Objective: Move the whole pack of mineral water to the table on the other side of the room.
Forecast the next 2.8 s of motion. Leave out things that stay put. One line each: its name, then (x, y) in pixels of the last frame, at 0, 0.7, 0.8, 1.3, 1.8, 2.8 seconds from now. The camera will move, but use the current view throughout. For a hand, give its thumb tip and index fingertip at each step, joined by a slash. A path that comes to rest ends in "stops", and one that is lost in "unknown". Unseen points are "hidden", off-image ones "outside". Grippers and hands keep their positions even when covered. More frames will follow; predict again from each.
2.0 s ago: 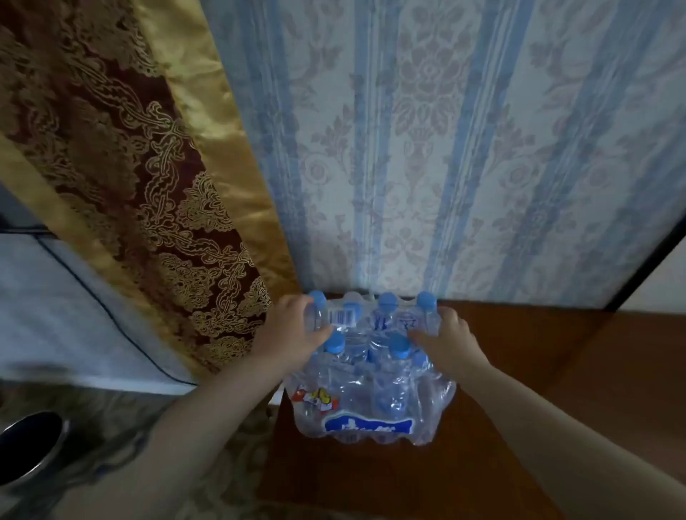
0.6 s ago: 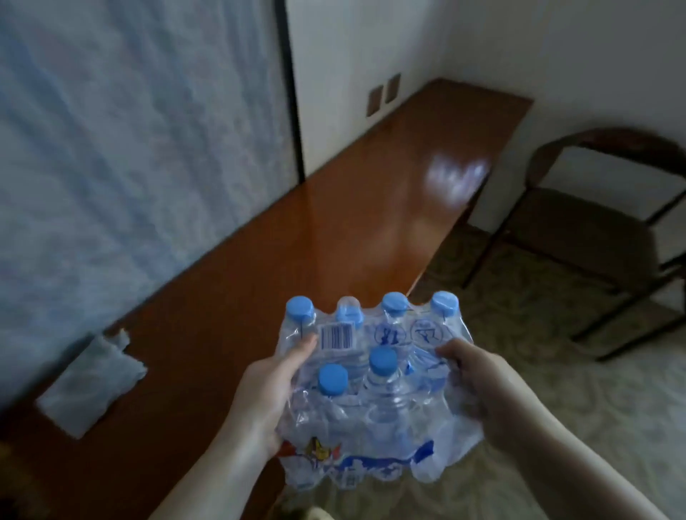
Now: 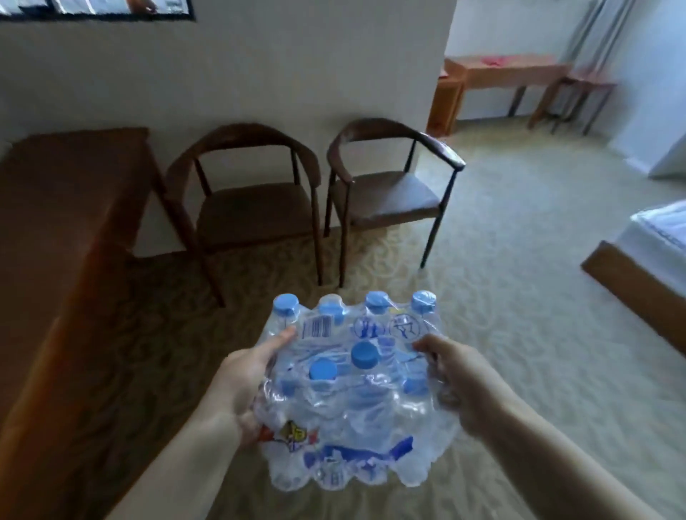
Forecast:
shrink-wrapped pack of water bottles: (354, 391) (511, 294) (531, 278) (633, 240) (629, 182) (618, 117)
blue-capped water bottle: (326, 403) (489, 293) (508, 277) (611, 240) (614, 182) (611, 119)
blue-capped water bottle: (367, 392) (519, 300) (538, 283) (642, 244) (637, 184) (624, 118)
left hand: (299, 332)/(308, 353) (485, 245)/(480, 266) (505, 231)/(498, 251) (599, 198)/(582, 218) (605, 154)/(587, 168) (596, 107)/(589, 114)
right hand: (410, 347)/(437, 358) (568, 286)/(586, 293) (588, 274)/(606, 279) outside (674, 171)/(685, 173) (640, 114)/(652, 106)

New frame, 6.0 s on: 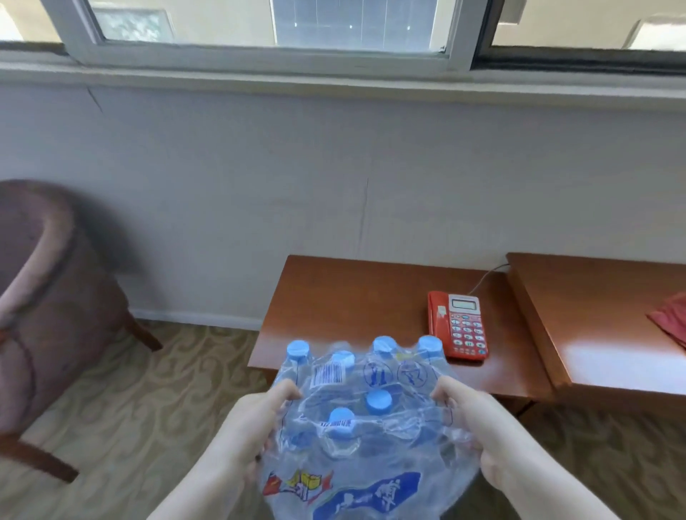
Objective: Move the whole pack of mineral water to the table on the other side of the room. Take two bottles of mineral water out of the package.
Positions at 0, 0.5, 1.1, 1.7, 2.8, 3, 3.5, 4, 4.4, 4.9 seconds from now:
shrink-wrapped pack of water bottles: (367, 434) (338, 341) (332, 276) (334, 288) (332, 295) stops
blue-capped water bottle: (343, 452) (318, 337) (315, 274) (310, 285) (315, 286) (315, 286) (319, 289) (321, 254) (318, 220) (326, 160)
blue-capped water bottle: (378, 435) (344, 328) (333, 272) (340, 287) (338, 285) (337, 286) (339, 287) (343, 256) (344, 215) (352, 154)
left hand: (297, 392)/(288, 411) (290, 303)/(282, 319) (301, 252)/(295, 264) (303, 260)/(299, 275) (314, 273)/(306, 270) (305, 273)/(304, 271) (321, 279)/(312, 276) (327, 240)/(314, 235) (331, 193)/(311, 196) (347, 119)/(328, 129)
right hand: (426, 403)/(423, 410) (380, 307)/(389, 312) (359, 264)/(360, 270) (356, 275)/(360, 283) (336, 276)/(339, 270) (335, 278)/(338, 271) (336, 277)/(343, 272) (339, 242)/(352, 237) (339, 195)/(360, 193) (348, 122)/(373, 122)

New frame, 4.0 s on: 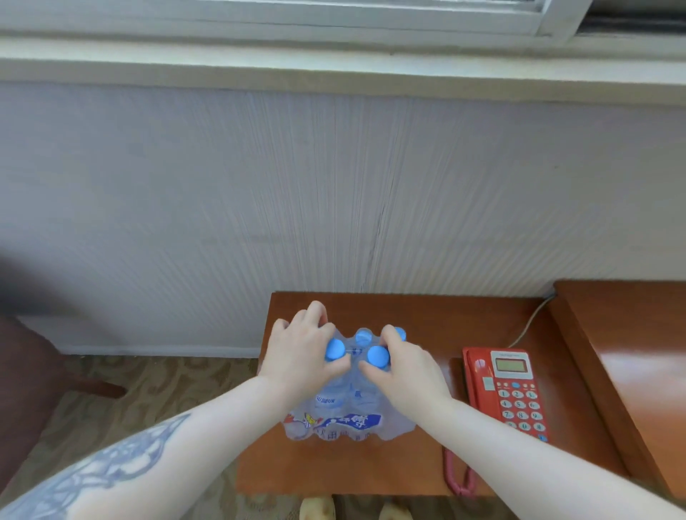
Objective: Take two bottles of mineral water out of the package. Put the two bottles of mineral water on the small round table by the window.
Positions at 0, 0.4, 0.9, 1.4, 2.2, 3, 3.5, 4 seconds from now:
blue-capped water bottle: (336, 381) (332, 354) (346, 271) (431, 304) hidden hidden hidden hidden
blue-capped water bottle: (372, 386) (379, 351) (411, 283) (492, 325) hidden hidden hidden hidden
left hand: (343, 357)/(321, 352) (351, 306)/(316, 310) (389, 192)/(343, 198) (498, 259)/(441, 253) unknown
right hand: (362, 360)/(384, 353) (368, 311)/(404, 305) (397, 207)/(454, 209) (501, 268)/(559, 286) unknown

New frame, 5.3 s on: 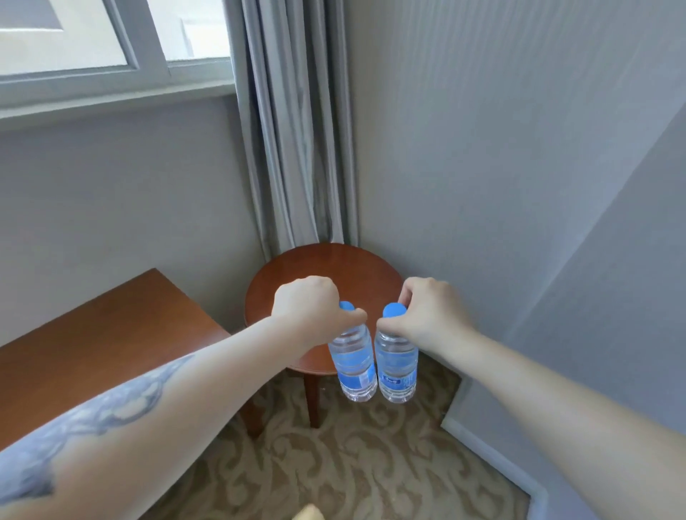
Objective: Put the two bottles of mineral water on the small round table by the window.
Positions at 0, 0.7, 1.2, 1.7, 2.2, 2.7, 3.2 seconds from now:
blue-capped water bottle: (353, 356) (313, 240) (289, 226) (284, 230) stops
blue-capped water bottle: (397, 356) (342, 233) (308, 218) (298, 223) stops
left hand: (360, 308)/(324, 316) (316, 221)/(296, 222) (289, 219)/(275, 217) stops
right hand: (380, 326)/(404, 315) (336, 223)/(348, 215) (305, 213)/(313, 206) (296, 217)/(302, 213) stops

